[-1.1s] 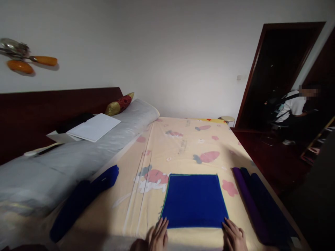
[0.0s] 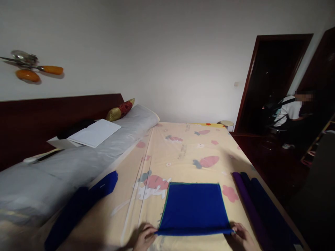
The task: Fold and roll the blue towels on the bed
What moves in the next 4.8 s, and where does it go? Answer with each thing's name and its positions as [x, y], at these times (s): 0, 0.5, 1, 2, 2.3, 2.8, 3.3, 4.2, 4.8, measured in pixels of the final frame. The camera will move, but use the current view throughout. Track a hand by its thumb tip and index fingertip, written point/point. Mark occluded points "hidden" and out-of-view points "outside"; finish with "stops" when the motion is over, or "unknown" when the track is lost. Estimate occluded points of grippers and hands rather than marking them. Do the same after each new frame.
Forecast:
left hand: [158, 234]/[158, 234] [160, 229]/[158, 228] [180, 230]/[184, 218] [166, 236]/[168, 221] [194, 238]/[198, 223] [188, 233]/[194, 220] [168, 228]/[171, 219] [168, 232]/[172, 223] [163, 234]/[167, 218]
right hand: [233, 232]/[233, 234] [232, 231]/[233, 234] [212, 235]/[208, 229] [229, 239]/[228, 227] [199, 240]/[196, 226] [201, 234]/[198, 221] [222, 231]/[219, 220] [223, 229]/[219, 224] [219, 231]/[217, 218]

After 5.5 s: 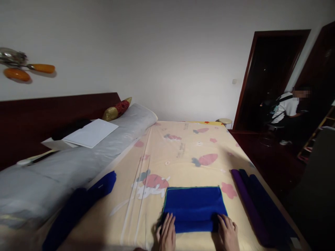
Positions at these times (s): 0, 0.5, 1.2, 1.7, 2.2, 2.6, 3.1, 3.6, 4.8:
left hand: [170, 229]/[173, 218] [167, 227]/[173, 218] [169, 220]/[173, 207] [171, 212]/[172, 201] [169, 227]/[175, 213] [168, 219]/[173, 213] [171, 221]/[173, 211] [177, 219]/[180, 209] [186, 213]/[185, 202]
right hand: [220, 227]/[218, 215] [218, 222]/[215, 218] [214, 216]/[214, 205] [215, 211]/[216, 202] [221, 226]/[214, 213] [218, 216]/[215, 215] [211, 218]/[211, 210] [207, 218]/[207, 208] [201, 211]/[202, 202]

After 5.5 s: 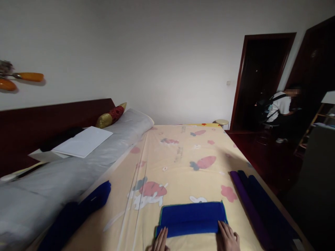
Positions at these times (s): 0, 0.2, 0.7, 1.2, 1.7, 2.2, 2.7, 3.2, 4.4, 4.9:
blue towel with green trim: [191, 219] [191, 217] [192, 218] [192, 219] [190, 222] [191, 218] [192, 219] [192, 217] [212, 221] [238, 224]
right hand: [221, 237]/[217, 221] [220, 232]/[216, 220] [209, 227]/[204, 213] [215, 230]/[213, 216] [218, 221]/[213, 215] [202, 224]/[197, 210] [201, 226]/[197, 211] [218, 222]/[213, 209] [211, 209]/[212, 201] [248, 206]/[247, 195]

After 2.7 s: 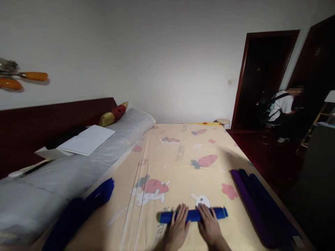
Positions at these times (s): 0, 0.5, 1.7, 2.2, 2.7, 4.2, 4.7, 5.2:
blue towel with green trim: [193, 215] [194, 214] [213, 215] [238, 219] [252, 177] [265, 198] stops
plain blue towel: [79, 212] [79, 212] [79, 212] [79, 212] [79, 212] [79, 212] [109, 206] [135, 201]
left hand: [185, 223]/[187, 208] [172, 221]/[173, 206] unknown
right hand: [202, 223]/[199, 208] [219, 219]/[215, 207] [213, 205]/[214, 198] [248, 202]/[248, 192] [261, 151]/[264, 148] unknown

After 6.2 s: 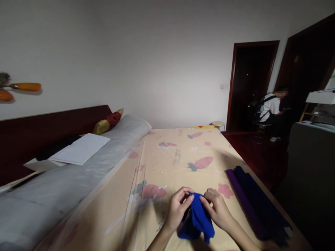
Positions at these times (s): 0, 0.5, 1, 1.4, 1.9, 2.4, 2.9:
plain blue towel: [196, 218] [199, 216] [197, 212] [190, 200] [191, 208] [187, 224] [189, 207]
left hand: [193, 194]/[193, 193] [198, 200]/[199, 192] [188, 193]/[188, 196] [163, 186]/[164, 185] [144, 196]/[142, 198] [136, 224]/[132, 226] [129, 185]/[127, 189]
right hand: [201, 197]/[204, 207] [203, 197]/[197, 194] [214, 203]/[207, 195] [225, 193]/[222, 182] [246, 189]/[242, 183] [241, 197]/[241, 199] [236, 175]/[237, 175]

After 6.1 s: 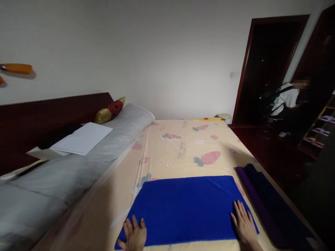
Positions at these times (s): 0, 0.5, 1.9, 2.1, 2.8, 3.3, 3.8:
right hand: [230, 215]/[232, 202] [203, 194]/[203, 185] [203, 197]/[201, 188] [192, 208]/[191, 200] unknown

